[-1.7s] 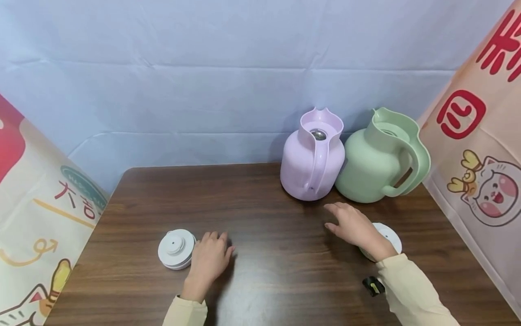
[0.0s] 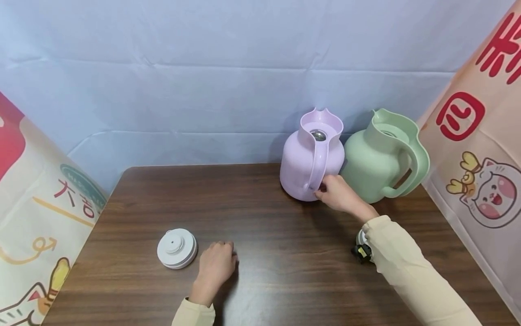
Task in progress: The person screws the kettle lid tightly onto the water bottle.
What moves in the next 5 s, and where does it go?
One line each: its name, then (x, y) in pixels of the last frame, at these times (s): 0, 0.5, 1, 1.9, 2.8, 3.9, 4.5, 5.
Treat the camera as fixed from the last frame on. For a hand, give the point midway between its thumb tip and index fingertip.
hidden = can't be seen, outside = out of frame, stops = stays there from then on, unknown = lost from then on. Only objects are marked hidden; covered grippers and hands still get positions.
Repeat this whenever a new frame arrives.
lavender thermos kettle: (313, 159) (312, 160) (311, 162) (304, 172) (295, 182) (277, 193) (275, 197) (275, 197)
left hand: (239, 255) (239, 253) (239, 251) (249, 235) (257, 220) (252, 217) stops
right hand: (322, 192) (320, 193) (319, 196) (309, 208) (303, 223) (288, 242) (285, 247) (284, 246)

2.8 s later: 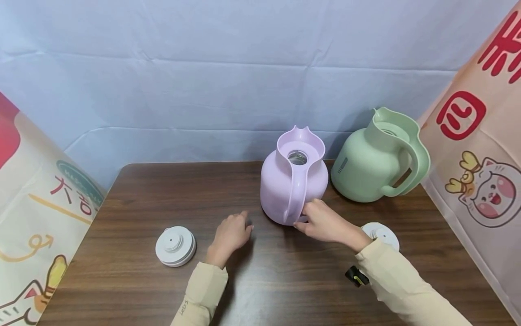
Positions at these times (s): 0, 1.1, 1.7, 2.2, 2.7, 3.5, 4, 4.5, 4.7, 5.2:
lavender thermos kettle: (295, 180) (277, 192) (274, 196) stops
left hand: (257, 219) (251, 215) (249, 216) (249, 216) (244, 217) (202, 224) (193, 236) stops
right hand: (302, 222) (288, 241) (285, 246) stops

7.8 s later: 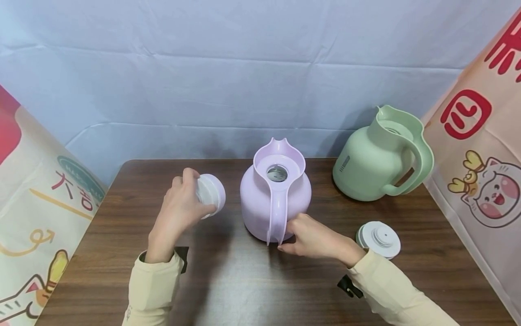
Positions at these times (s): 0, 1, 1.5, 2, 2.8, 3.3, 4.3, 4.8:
lavender and white kettle lid: (207, 195) (209, 189) (206, 182) (207, 180) (206, 180) (207, 179) (213, 172) (218, 169)
left hand: (210, 192) (220, 185) (214, 181) (214, 180) (213, 179) (213, 180) (219, 173) (225, 170)

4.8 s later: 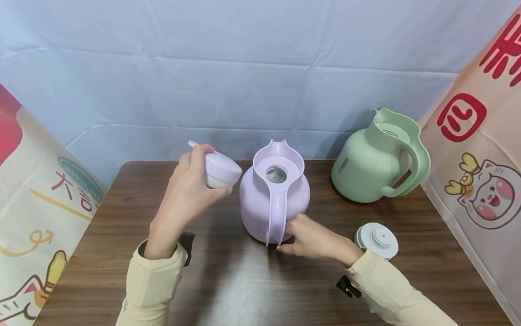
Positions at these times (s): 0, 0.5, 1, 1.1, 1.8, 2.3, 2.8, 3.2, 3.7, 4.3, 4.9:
lavender and white kettle lid: (218, 169) (221, 164) (225, 159) (226, 157) (246, 150) (260, 148) (272, 149) (278, 153) (281, 158) (282, 162) (283, 162)
left hand: (225, 170) (227, 166) (230, 162) (231, 160) (252, 153) (265, 150) (276, 150) (282, 154) (285, 159) (285, 162) (284, 163)

